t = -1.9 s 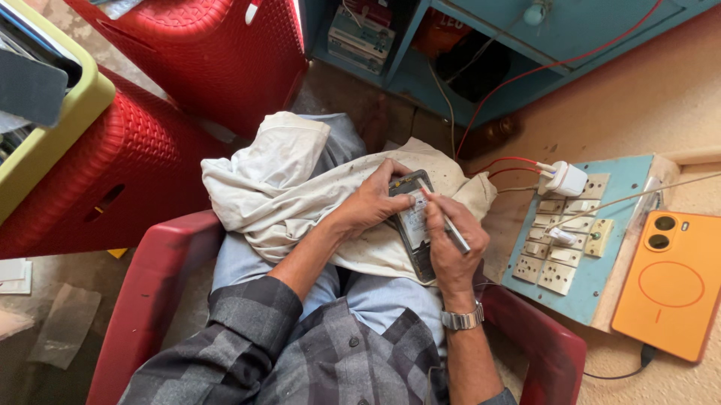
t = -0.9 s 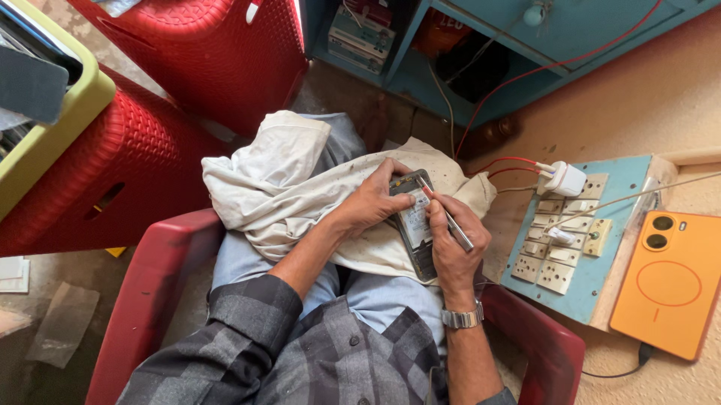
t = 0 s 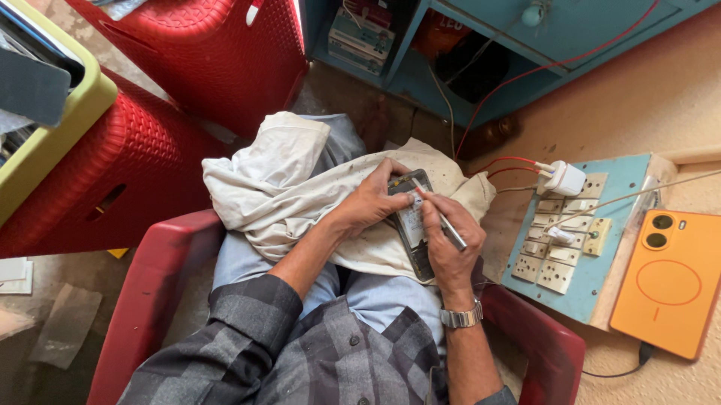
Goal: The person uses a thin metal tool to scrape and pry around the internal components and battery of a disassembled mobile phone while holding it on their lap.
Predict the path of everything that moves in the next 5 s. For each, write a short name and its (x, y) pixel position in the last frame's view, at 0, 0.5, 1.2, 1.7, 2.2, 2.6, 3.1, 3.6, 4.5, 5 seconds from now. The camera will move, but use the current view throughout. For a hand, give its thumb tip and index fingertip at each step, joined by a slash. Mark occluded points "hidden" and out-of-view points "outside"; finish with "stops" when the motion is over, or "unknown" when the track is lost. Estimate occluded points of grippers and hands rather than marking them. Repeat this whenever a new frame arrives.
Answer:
thin metal pry tool: (442, 219) (449, 218) (439, 218) (440, 217) (441, 218) (443, 220) (443, 218) (470, 219) (457, 220) (440, 219)
left hand: (413, 198)/(410, 178) (410, 200)/(407, 187) (408, 199)/(407, 193) stops
right hand: (425, 204)/(428, 192) (435, 201)/(438, 191) (425, 202)/(427, 191) (425, 203)/(426, 190) (426, 203)/(429, 192) (426, 204)/(429, 194) (427, 203)/(430, 191) (458, 198)/(464, 179) (442, 206)/(437, 186) (422, 202)/(423, 186)

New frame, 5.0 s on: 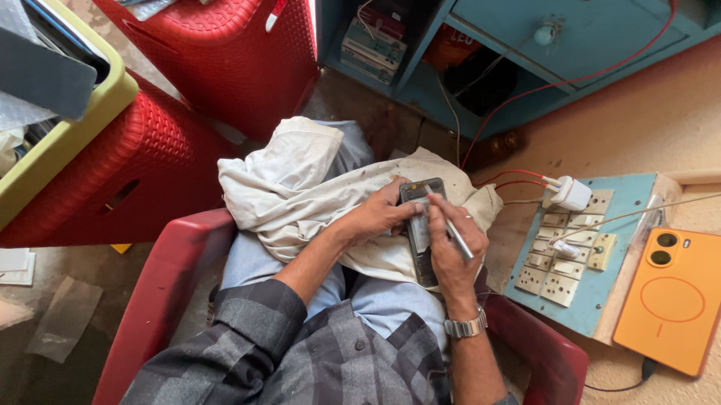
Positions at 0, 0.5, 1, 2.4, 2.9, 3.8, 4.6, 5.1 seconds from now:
disassembled black smartphone: (427, 232) (426, 231) (427, 231) (428, 232) (428, 231) (405, 233) (402, 238) (399, 356)
thin metal pry tool: (451, 226) (448, 226) (448, 230) (439, 231) (437, 228) (469, 227) (470, 245) (463, 358)
left hand: (422, 206)/(419, 200) (421, 203)/(419, 200) (420, 204)/(417, 200) (416, 209)/(416, 196) (419, 206)/(416, 195) (427, 203)/(427, 209) (412, 235)/(415, 208) (408, 352)/(414, 327)
right hand: (433, 208)/(434, 193) (431, 209)/(433, 195) (430, 211)/(430, 196) (420, 216)/(420, 200) (418, 214)/(418, 198) (449, 213)/(450, 196) (454, 227)/(454, 213) (448, 343)/(445, 327)

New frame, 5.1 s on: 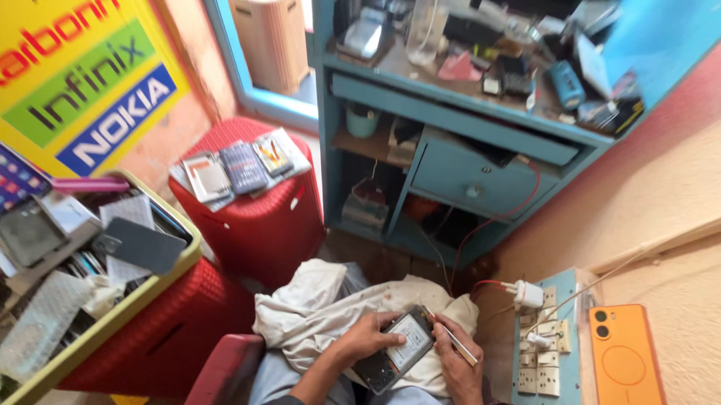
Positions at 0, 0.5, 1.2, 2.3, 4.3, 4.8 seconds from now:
disassembled black smartphone: (397, 350) (414, 373) (430, 327) (408, 279) hidden hidden
thin metal pry tool: (454, 340) (468, 358) (490, 330) (481, 284) hidden hidden
left hand: (403, 342)/(408, 322) (423, 362)/(427, 348) (437, 331)/(432, 298) (418, 285)/(413, 248) unknown
right hand: (438, 327)/(435, 315) (456, 349)/(448, 338) (473, 322)/(466, 310) (469, 282)/(459, 262) unknown

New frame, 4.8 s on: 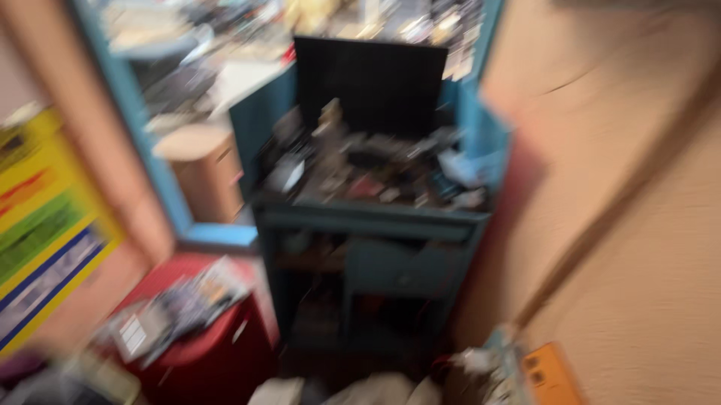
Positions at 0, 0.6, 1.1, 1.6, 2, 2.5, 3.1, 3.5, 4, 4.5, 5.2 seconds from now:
left hand: (378, 393)/(373, 369) outside outside outside outside outside outside outside outside outside outside
right hand: (415, 367)/(411, 359) outside/(403, 403) outside outside outside outside outside outside outside outside outside

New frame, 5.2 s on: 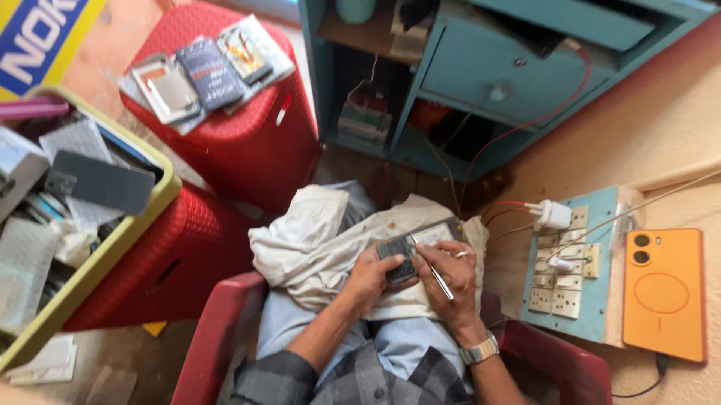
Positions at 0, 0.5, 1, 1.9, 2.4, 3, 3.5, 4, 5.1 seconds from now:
thin metal pry tool: (434, 271) (457, 269) (445, 271) (440, 259) (459, 261) (470, 256) (490, 253) (468, 262) (453, 262)
right hand: (426, 255)/(426, 241) (442, 253)/(442, 239) (429, 260)/(426, 248) (418, 248)/(417, 235) (445, 243)/(447, 231) (454, 240)/(455, 230) (475, 238)/(472, 225) (457, 245)/(458, 234) (439, 245)/(441, 231)

